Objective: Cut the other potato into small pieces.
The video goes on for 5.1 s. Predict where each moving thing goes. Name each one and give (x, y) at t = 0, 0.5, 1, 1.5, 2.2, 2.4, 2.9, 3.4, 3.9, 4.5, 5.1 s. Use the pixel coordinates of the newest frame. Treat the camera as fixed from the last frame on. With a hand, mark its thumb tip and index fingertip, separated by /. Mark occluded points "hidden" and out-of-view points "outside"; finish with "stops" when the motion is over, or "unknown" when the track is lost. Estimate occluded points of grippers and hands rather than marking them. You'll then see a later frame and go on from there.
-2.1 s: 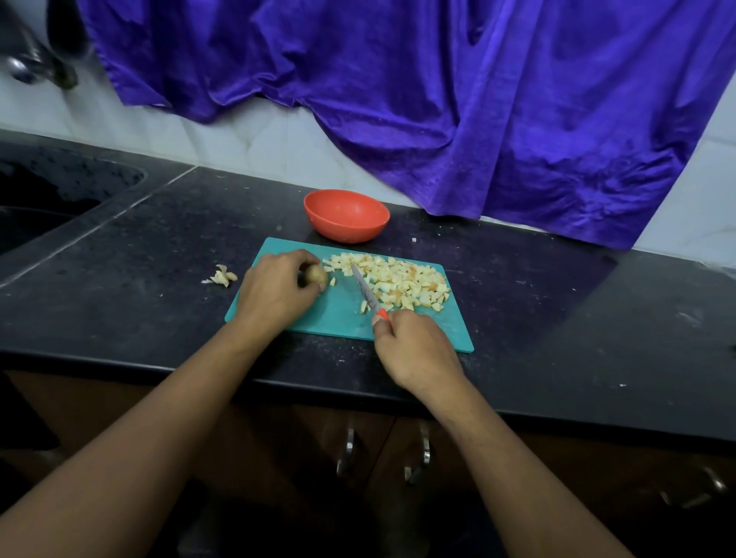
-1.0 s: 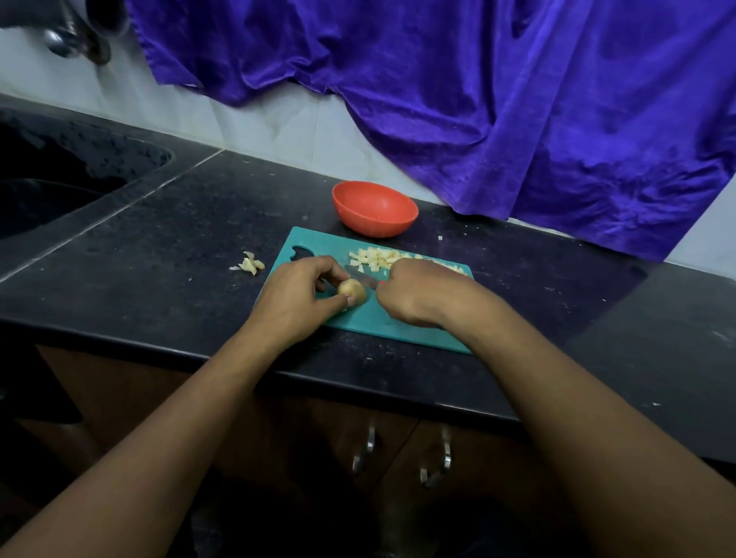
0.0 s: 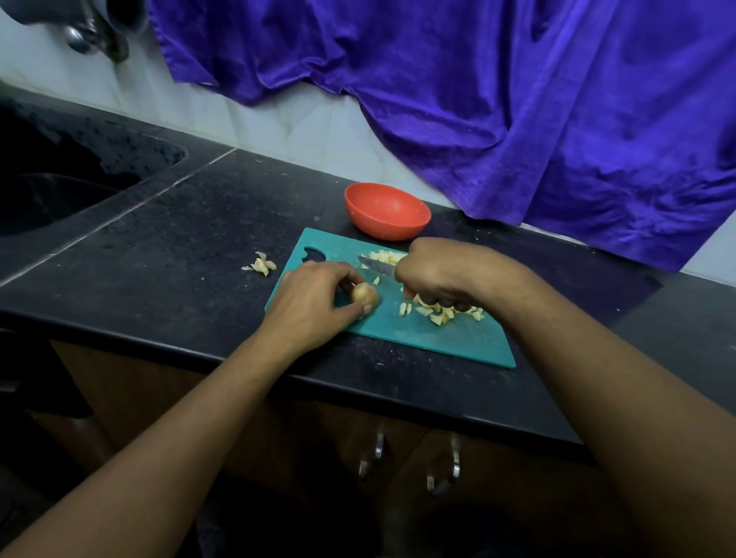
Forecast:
small knife with orange handle: (385, 268) (392, 282) (392, 284) (392, 290) (388, 289) (386, 287) (381, 283) (382, 289) (386, 297) (382, 298) (395, 314)
left hand: (371, 305)/(362, 284) (369, 298)/(366, 279) (369, 299)/(364, 281) (364, 291)/(361, 278) (371, 308)/(362, 283) stops
right hand: (406, 275)/(404, 299) (407, 286)/(411, 313) (414, 291)/(411, 314) (410, 294)/(413, 319) (405, 294)/(413, 322) (410, 295)/(410, 318) (398, 284)/(402, 309) (404, 299)/(401, 318) (400, 301)/(405, 329) (381, 321)/(389, 325) (402, 326)/(404, 355)

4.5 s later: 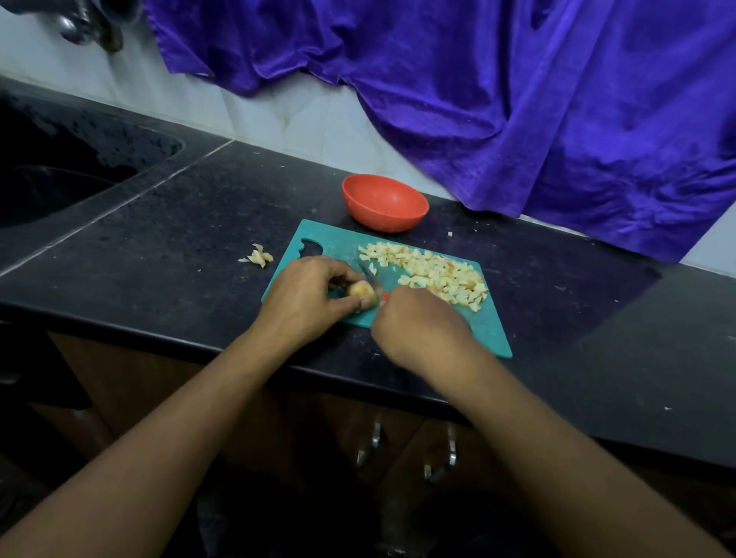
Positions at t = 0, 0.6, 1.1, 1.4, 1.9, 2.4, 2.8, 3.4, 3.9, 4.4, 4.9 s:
small knife with orange handle: (378, 289) (391, 305) (398, 291) (388, 294) (378, 281) (377, 279) (371, 277) (381, 311) (376, 281) (368, 275) (373, 294)
right hand: (377, 312)/(386, 316) (399, 317)/(401, 345) (407, 303)/(409, 329) (395, 299)/(398, 323) (394, 283)/(395, 300) (392, 276)/(395, 294) (377, 293)/(392, 307) (384, 317)/(389, 345) (386, 280)/(393, 305) (393, 290)/(389, 305) (360, 310)/(368, 310)

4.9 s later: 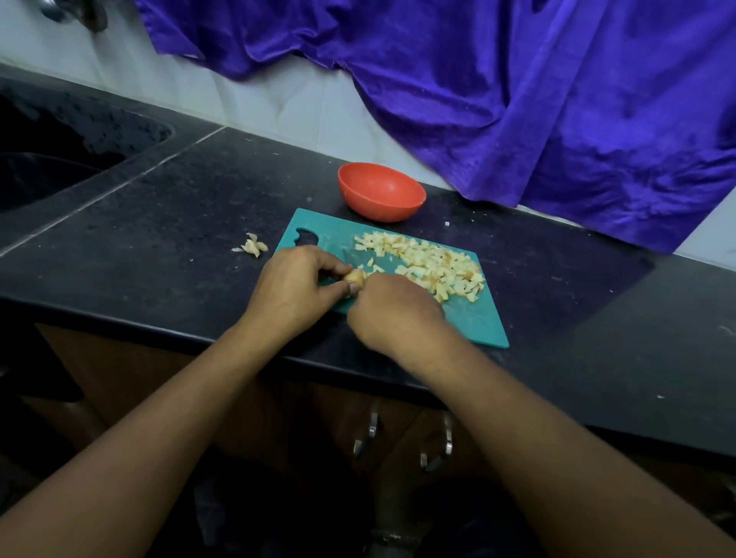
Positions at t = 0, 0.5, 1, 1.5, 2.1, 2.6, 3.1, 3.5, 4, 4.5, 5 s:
small knife with orange handle: (369, 284) (374, 302) (362, 268) (352, 257) (359, 265) (366, 273) (365, 293) (365, 309) (371, 284) (375, 274) (376, 281)
right hand: (357, 301)/(364, 300) (379, 310)/(379, 340) (370, 280)/(383, 301) (358, 288)/(364, 289) (357, 322)/(368, 320) (368, 291)/(380, 310) (357, 307)/(366, 320) (364, 315)/(371, 344) (372, 293)/(380, 315) (378, 283)/(388, 313) (378, 293)/(385, 320)

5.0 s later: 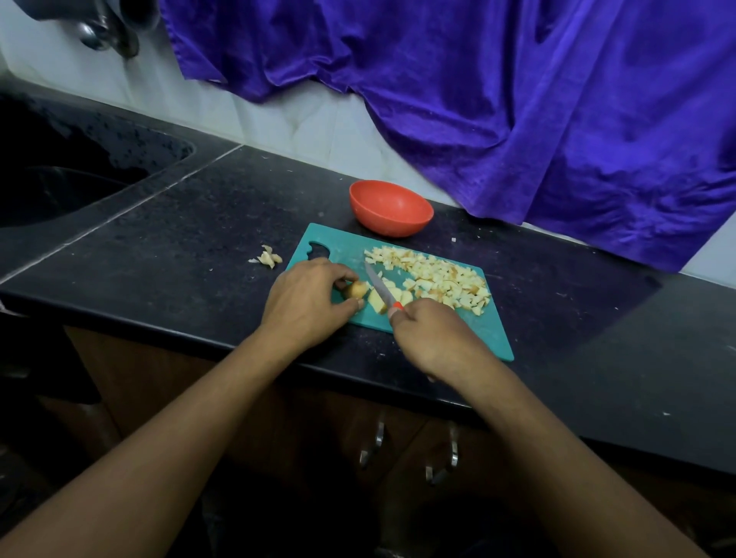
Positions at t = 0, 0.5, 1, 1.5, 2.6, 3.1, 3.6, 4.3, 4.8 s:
small knife with orange handle: (385, 293) (412, 279) (461, 277) (465, 276) (458, 277) (431, 311) (407, 299) (399, 300) (393, 294)
small potato: (357, 291) (354, 298) hidden hidden hidden (387, 305) stops
left hand: (362, 296)/(357, 270) (364, 290)/(357, 261) (406, 306)/(395, 272) (411, 296)/(411, 270) (398, 302)/(391, 292) (390, 306)/(387, 294) (385, 307)/(387, 299) (386, 306)/(380, 303) (383, 307)/(381, 304)
right hand: (388, 304)/(394, 331) (416, 288)/(420, 322) (461, 293)/(450, 324) (466, 294)/(452, 324) (459, 295)/(447, 327) (437, 318)/(443, 347) (424, 303)/(429, 324) (403, 317)/(415, 325) (406, 307)/(418, 322)

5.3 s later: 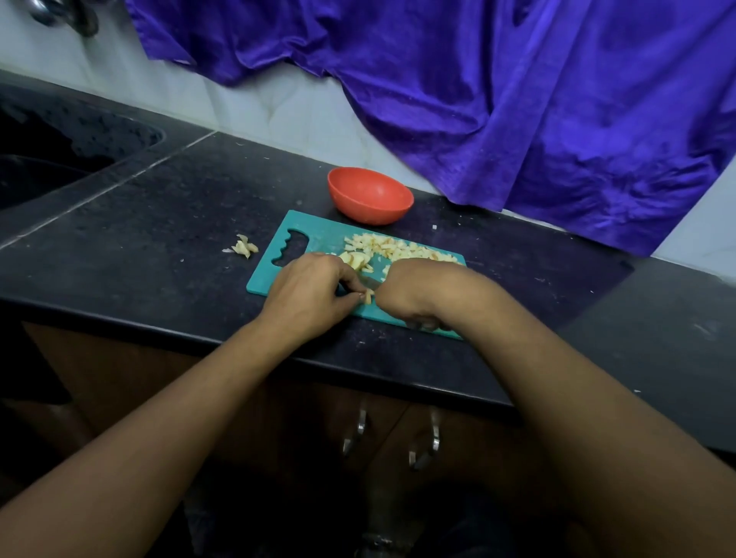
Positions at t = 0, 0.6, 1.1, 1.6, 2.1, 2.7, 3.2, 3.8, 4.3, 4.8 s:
small knife with orange handle: (371, 283) (374, 297) (371, 289) (383, 296) (369, 286) (381, 311) (435, 280) stops
small potato: (368, 297) (365, 298) (367, 297) (367, 296) (368, 297) (367, 297) (371, 298) (383, 296) (384, 298) (375, 298)
left hand: (360, 295)/(363, 291) (362, 293)/(359, 293) (361, 293)/(358, 292) (363, 293)/(358, 294) (362, 294)/(357, 295) (363, 292)/(358, 291) (368, 295)/(379, 279) (376, 296)/(397, 288) (381, 299)/(403, 275) (383, 297)/(386, 282)
right hand: (388, 292)/(398, 308) (370, 333)/(380, 329) (375, 317)/(384, 317) (386, 314)/(396, 329) (386, 314)/(390, 322) (377, 324)/(387, 337) (434, 291)/(431, 319) (437, 290)/(433, 318) (434, 291)/(430, 321) (431, 291)/(426, 319)

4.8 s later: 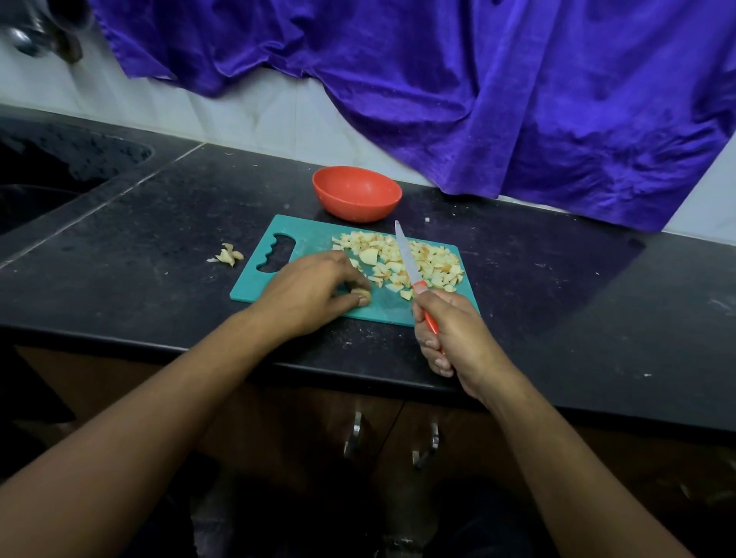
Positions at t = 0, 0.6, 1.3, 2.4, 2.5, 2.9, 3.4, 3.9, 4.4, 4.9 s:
small knife with orange handle: (414, 274) (375, 295) (366, 300) (378, 293) (380, 292) (385, 294) (384, 293) (379, 290) (370, 286) (369, 290)
left hand: (369, 295)/(373, 280) (364, 296)/(359, 278) (358, 292)/(361, 287) (369, 297)/(360, 280) (369, 298)/(365, 282) (371, 296)/(372, 284) (372, 297)/(372, 285) (370, 293)/(361, 286) (362, 289)/(350, 269) (360, 293)/(349, 282)
right hand: (416, 285)/(413, 315) (378, 303)/(389, 325) (360, 319)/(371, 326) (390, 302)/(404, 330) (391, 300)/(404, 326) (390, 294)/(408, 319) (395, 297)/(408, 318) (387, 293)/(405, 318) (385, 292)/(407, 314) (376, 301)/(388, 312)

